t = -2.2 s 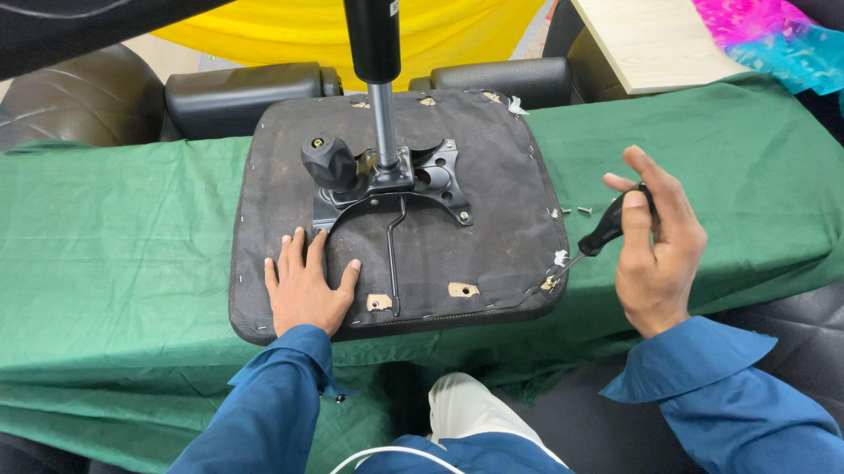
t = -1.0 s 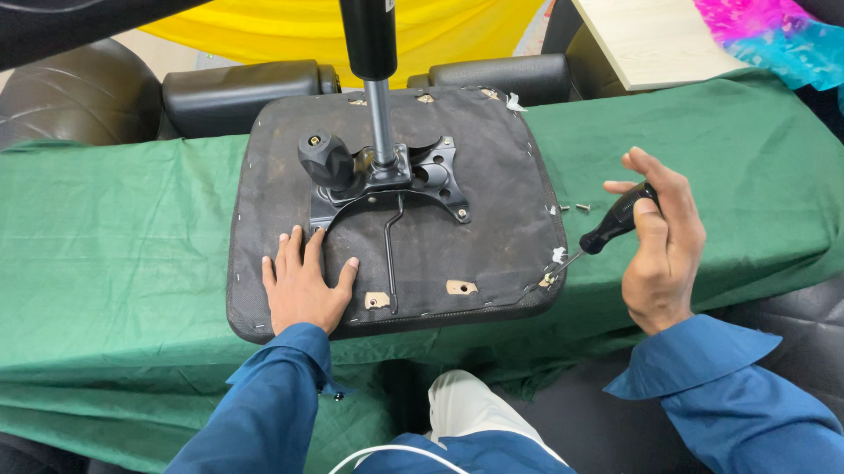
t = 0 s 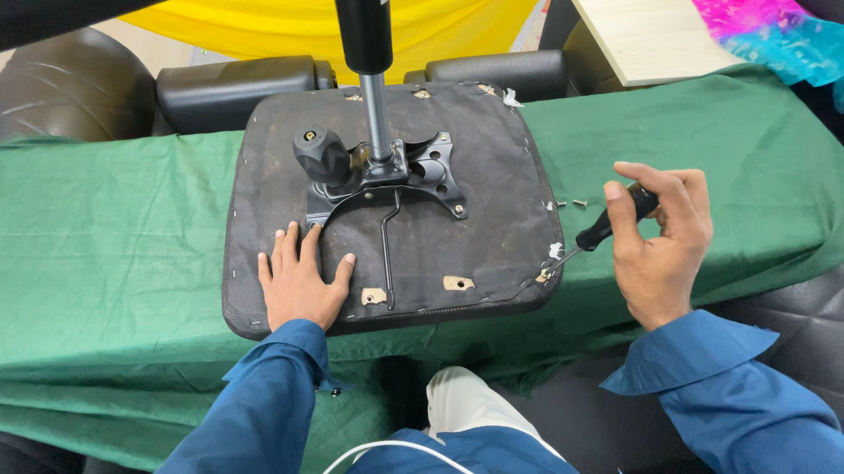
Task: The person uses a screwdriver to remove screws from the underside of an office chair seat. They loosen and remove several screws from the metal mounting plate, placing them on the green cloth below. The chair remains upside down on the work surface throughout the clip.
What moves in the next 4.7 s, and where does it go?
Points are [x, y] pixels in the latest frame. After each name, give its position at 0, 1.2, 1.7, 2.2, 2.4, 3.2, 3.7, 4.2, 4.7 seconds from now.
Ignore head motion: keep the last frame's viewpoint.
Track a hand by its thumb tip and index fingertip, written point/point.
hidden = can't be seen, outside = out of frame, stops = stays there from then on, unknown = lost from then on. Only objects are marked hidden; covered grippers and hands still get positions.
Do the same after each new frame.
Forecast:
right hand: [614, 185]/[621, 167] [611, 190]/[621, 148] [633, 205]/[627, 151] [610, 192]/[614, 181] [635, 200]/[633, 150] [622, 194]/[631, 151] [644, 205]/[633, 164] [619, 195]/[625, 178] [608, 190]/[620, 165]

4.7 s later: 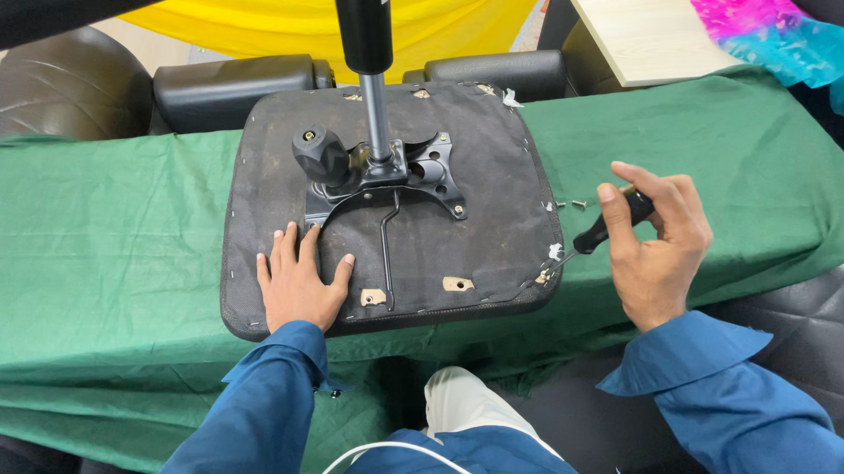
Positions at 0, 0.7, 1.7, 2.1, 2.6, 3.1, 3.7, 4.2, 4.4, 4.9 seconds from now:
black-handled screwdriver: [595, 234] [598, 239] [597, 232] [597, 236] [597, 236] [592, 233] [586, 230] [583, 229] [580, 228] [614, 201]
right hand: [609, 189]/[621, 165] [607, 193]/[617, 174] [637, 203]/[636, 154] [615, 191]/[615, 176] [609, 189]/[615, 172] [609, 187]/[612, 166] [614, 193]/[614, 162] [595, 191]/[603, 163] [585, 190]/[595, 163] [625, 161]/[659, 146]

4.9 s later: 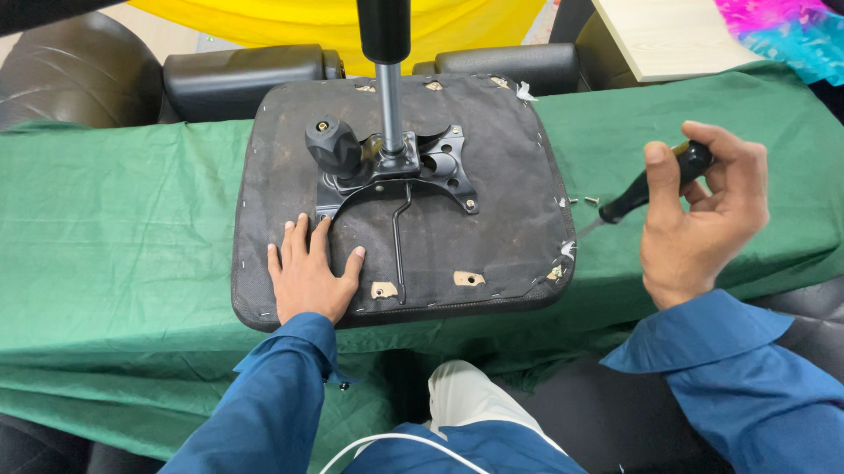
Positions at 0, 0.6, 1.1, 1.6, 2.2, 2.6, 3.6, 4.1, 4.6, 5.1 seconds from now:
black-handled screwdriver: [630, 199] [528, 193] [517, 201] [517, 201] [517, 201] [517, 201] [517, 201] [517, 201] [514, 201] [568, 171]
small silver screw: [591, 200] [591, 200] [591, 200] [593, 204] [599, 209] [560, 166] [470, 279] [476, 283] stops
right hand: [645, 158]/[681, 143] [527, 235]/[527, 216] [584, 206]/[582, 186] [609, 218]/[599, 204] [604, 212]/[608, 208] [571, 175]/[567, 168] [475, 275]/[471, 275] [481, 278]/[476, 277] [510, 249]/[533, 213] [613, 128]/[604, 137]

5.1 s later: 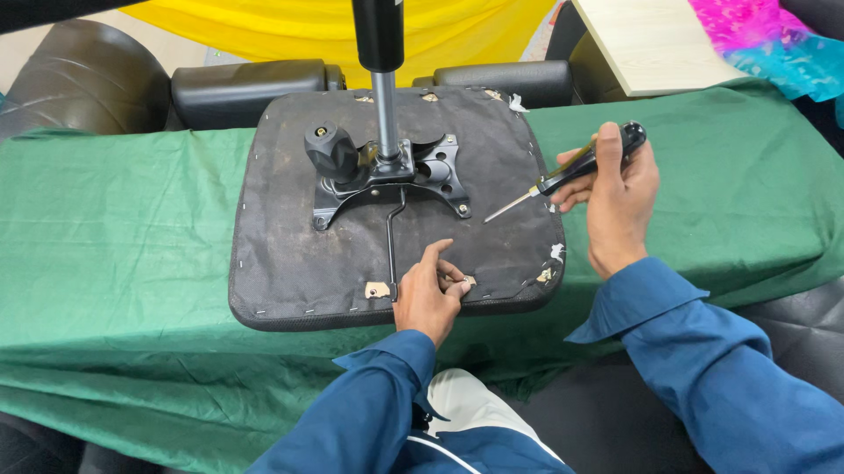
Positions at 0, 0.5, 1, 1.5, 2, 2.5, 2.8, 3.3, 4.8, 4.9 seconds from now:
black-handled screwdriver: [561, 176] [506, 228] [496, 234] [492, 237] [491, 238] [492, 233] [486, 242] [495, 236] stops
right hand: [602, 135]/[594, 143] [519, 196]/[533, 167] [497, 210]/[510, 163] [493, 208]/[496, 176] [503, 207]/[499, 179] [516, 206]/[508, 168] [497, 211]/[492, 181] [506, 200]/[502, 175] [514, 211]/[504, 168] [503, 208]/[500, 174]

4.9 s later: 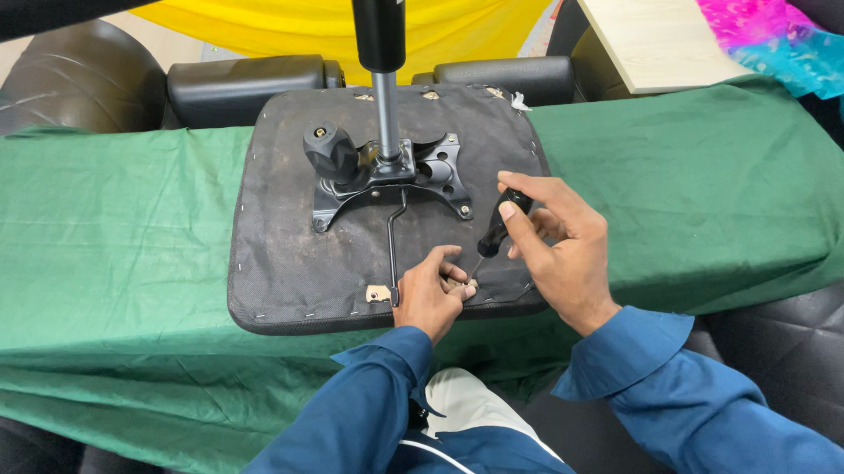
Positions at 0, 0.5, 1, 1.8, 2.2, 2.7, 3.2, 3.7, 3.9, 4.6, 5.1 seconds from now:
right hand: [506, 212]/[504, 179] [534, 216]/[517, 171] [526, 220]/[513, 176] [500, 219]/[498, 187] [506, 223]/[503, 183] [506, 221]/[498, 194] [508, 213]/[502, 188] [505, 218]/[502, 185] [500, 219]/[497, 186] [524, 217]/[503, 175] [516, 209]/[506, 180]

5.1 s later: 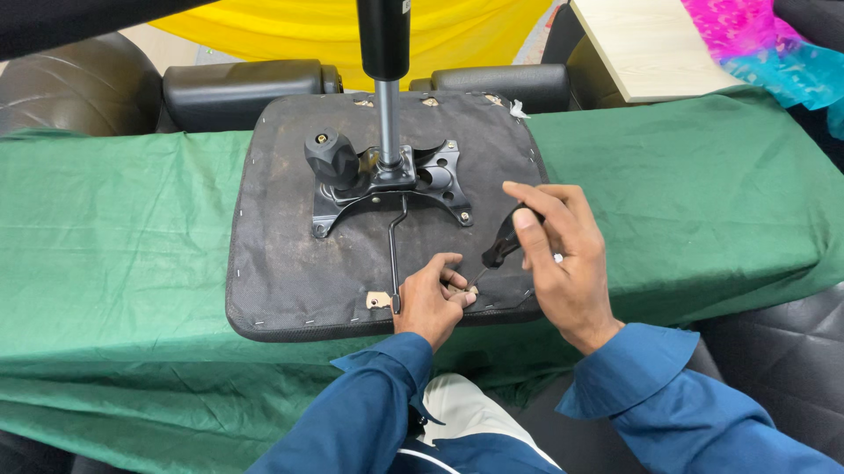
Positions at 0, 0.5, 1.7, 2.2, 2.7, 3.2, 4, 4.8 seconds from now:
right hand: [519, 219]/[509, 190] [502, 224]/[503, 199] [504, 225]/[504, 199] [498, 233]/[495, 205] [506, 228]/[502, 194] [509, 223]/[498, 191] [505, 222]/[505, 198] [519, 222]/[513, 188]

